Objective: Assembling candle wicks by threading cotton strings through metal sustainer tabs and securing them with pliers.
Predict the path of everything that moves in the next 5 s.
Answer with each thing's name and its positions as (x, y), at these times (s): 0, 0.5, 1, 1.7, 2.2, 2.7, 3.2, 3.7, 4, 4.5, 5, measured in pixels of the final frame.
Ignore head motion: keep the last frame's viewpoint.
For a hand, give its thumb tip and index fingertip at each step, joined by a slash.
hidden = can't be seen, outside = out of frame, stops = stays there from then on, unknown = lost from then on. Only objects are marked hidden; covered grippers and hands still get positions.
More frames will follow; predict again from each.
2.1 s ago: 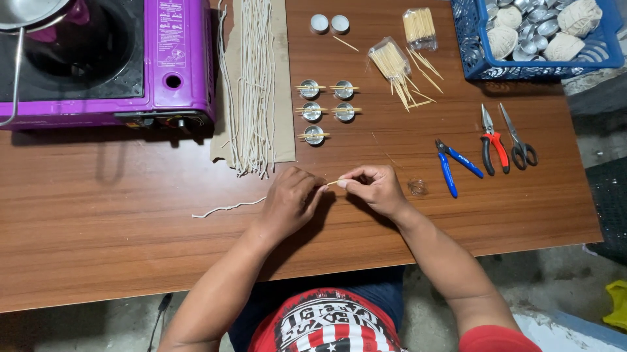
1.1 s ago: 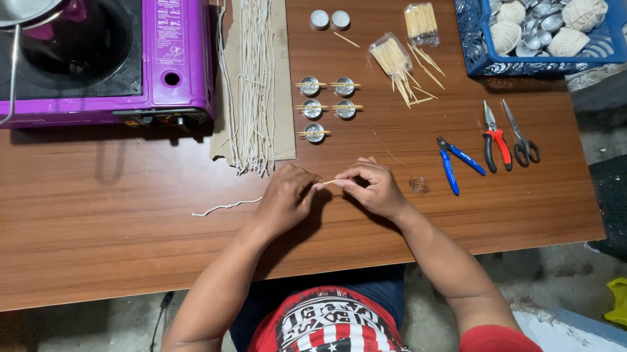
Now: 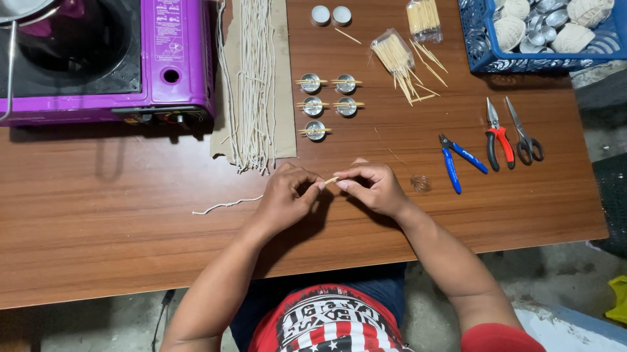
pair of wooden toothpicks: (330, 181) (329, 180) (328, 183) (329, 184) (330, 179) (327, 183) (315, 177) (311, 169) (314, 168) (320, 169) (323, 172)
left hand: (320, 187)/(321, 186) (321, 187)/(321, 185) (318, 189)/(318, 187) (319, 188)/(319, 187) (310, 172)/(317, 170) (321, 187)/(323, 182) (312, 181)/(312, 179) (310, 171)/(313, 167) (313, 170)/(315, 167) (319, 172)/(320, 168) (322, 173)/(324, 170)
right hand: (340, 186)/(336, 178) (338, 183)/(333, 176) (339, 185)/(334, 179) (336, 182)/(334, 182) (342, 176)/(340, 174) (333, 182)/(331, 180) (346, 167)/(346, 159) (380, 151)/(386, 150) (380, 152)/(382, 150) (343, 179)/(341, 174) (336, 182)/(333, 175)

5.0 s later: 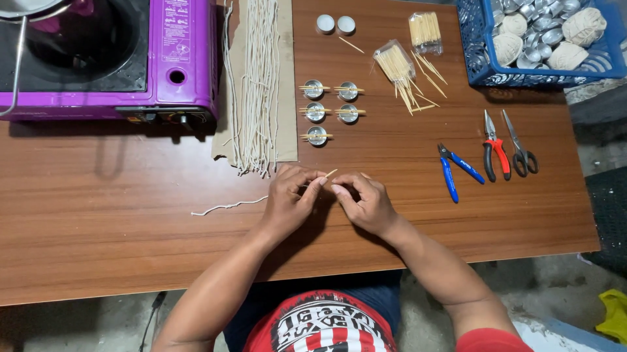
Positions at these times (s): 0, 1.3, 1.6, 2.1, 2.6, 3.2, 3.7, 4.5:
pair of wooden toothpicks: (324, 177) (329, 192) (330, 202) (327, 196) (324, 191) (326, 189) (328, 192) (329, 206)
small coil of thin wire: hidden hidden hidden (389, 180) (381, 181) (370, 183) (371, 182) hidden
left hand: (323, 179)/(325, 175) (326, 193)/(327, 193) (327, 203)/(326, 202) (319, 205)/(323, 206) (322, 194)/(325, 191) (322, 191)/(327, 187) (326, 193)/(330, 191) (327, 206)/(328, 207)
right hand: (337, 187)/(334, 181) (337, 189)/(334, 186) (337, 195)/(335, 194) (336, 196)/(339, 195) (331, 191)/(327, 188) (334, 196)/(330, 195) stops

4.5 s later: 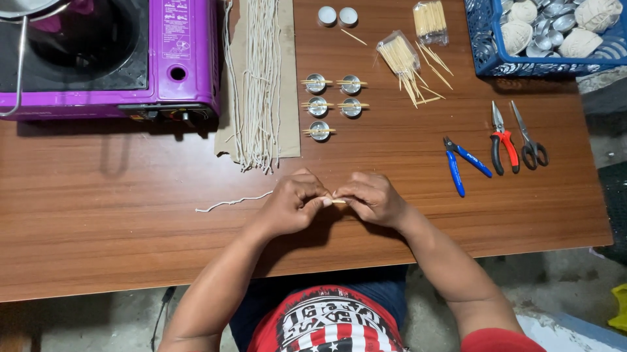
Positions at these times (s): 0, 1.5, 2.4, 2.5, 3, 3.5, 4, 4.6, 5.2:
pair of wooden toothpicks: (332, 201) (330, 184) (331, 188) (332, 189) (333, 202) (332, 210) (326, 206) (327, 195) (328, 184)
small coil of thin wire: hidden (377, 174) hidden hidden hidden (360, 173) (364, 169) (373, 163) (369, 170)
left hand: (330, 201)/(331, 202) (324, 189)/(326, 184) (328, 187)/(334, 184) (329, 188)/(335, 186) (332, 204)/(333, 206) (328, 213)/(329, 214) (319, 210)/(321, 207) (318, 194)/(320, 196) (322, 186)/(323, 186)

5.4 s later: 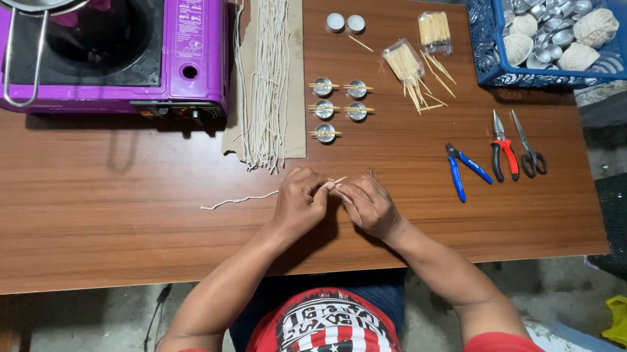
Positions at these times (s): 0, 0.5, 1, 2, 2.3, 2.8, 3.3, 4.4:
blue-handled wire cutters: (460, 165) (460, 165) (460, 165) (431, 189) (354, 219) (350, 216) (350, 215) (357, 224)
right hand: (339, 191)/(339, 188) (343, 189)/(343, 186) (358, 184)/(362, 173) (438, 194)/(425, 173) (365, 221)/(340, 210) (358, 218)/(337, 205) (356, 216)/(338, 206) (359, 248)/(343, 218)

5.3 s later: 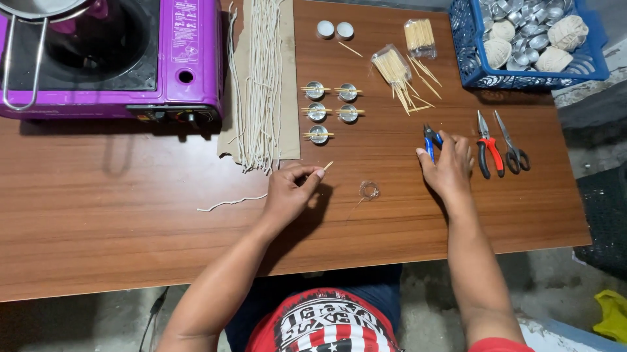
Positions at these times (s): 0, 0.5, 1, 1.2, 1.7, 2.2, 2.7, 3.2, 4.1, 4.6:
pair of wooden toothpicks: (323, 170) (324, 173) (329, 179) (331, 181) (335, 174) (334, 173) (333, 175) (332, 182) (333, 187) (328, 189)
left hand: (320, 177)/(323, 171) (320, 178)/(323, 173) (323, 184)/(327, 180) (326, 184)/(329, 181) (327, 183)/(331, 176) (326, 182)/(331, 179) (323, 182)/(330, 178) (329, 186)/(331, 180) (327, 191)/(328, 191) (331, 191)/(326, 188)
right hand: (420, 154)/(442, 133) (414, 152)/(433, 129) (337, 176)/(333, 174) (337, 176)/(335, 175) (342, 174)/(340, 174) (342, 172)/(339, 175) (339, 173)/(337, 177) (337, 176)/(336, 179) (337, 183)/(337, 186) (335, 182)/(336, 185)

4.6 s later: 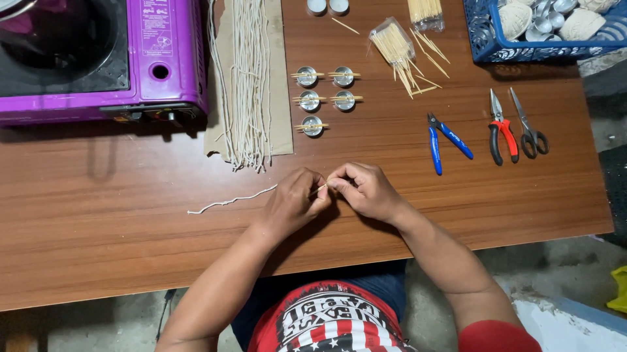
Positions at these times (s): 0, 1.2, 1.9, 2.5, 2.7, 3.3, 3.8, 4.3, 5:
pair of wooden toothpicks: (323, 187) (329, 184) (330, 175) (318, 165) (320, 164) (321, 166) (320, 167) (323, 169) (326, 180)
red and black needle-nose pliers: (501, 125) (501, 125) (501, 125) (500, 125) (500, 127) (512, 113) (394, 148) (369, 169) (363, 176)
left hand: (327, 188)/(322, 185) (324, 189)/(328, 186) (323, 180)/(325, 175) (312, 169)/(314, 169) (314, 168)/(315, 167) (318, 169)/(319, 170) (314, 168)/(319, 167) (318, 172)/(321, 172) (324, 179)/(326, 179)
right hand: (330, 180)/(331, 182) (333, 178)/(333, 182) (338, 170)/(337, 172) (484, 130)/(499, 130) (488, 134)/(501, 144) (508, 129)/(507, 128) (389, 171)/(398, 158) (369, 187)/(377, 175) (367, 188)/(372, 181)

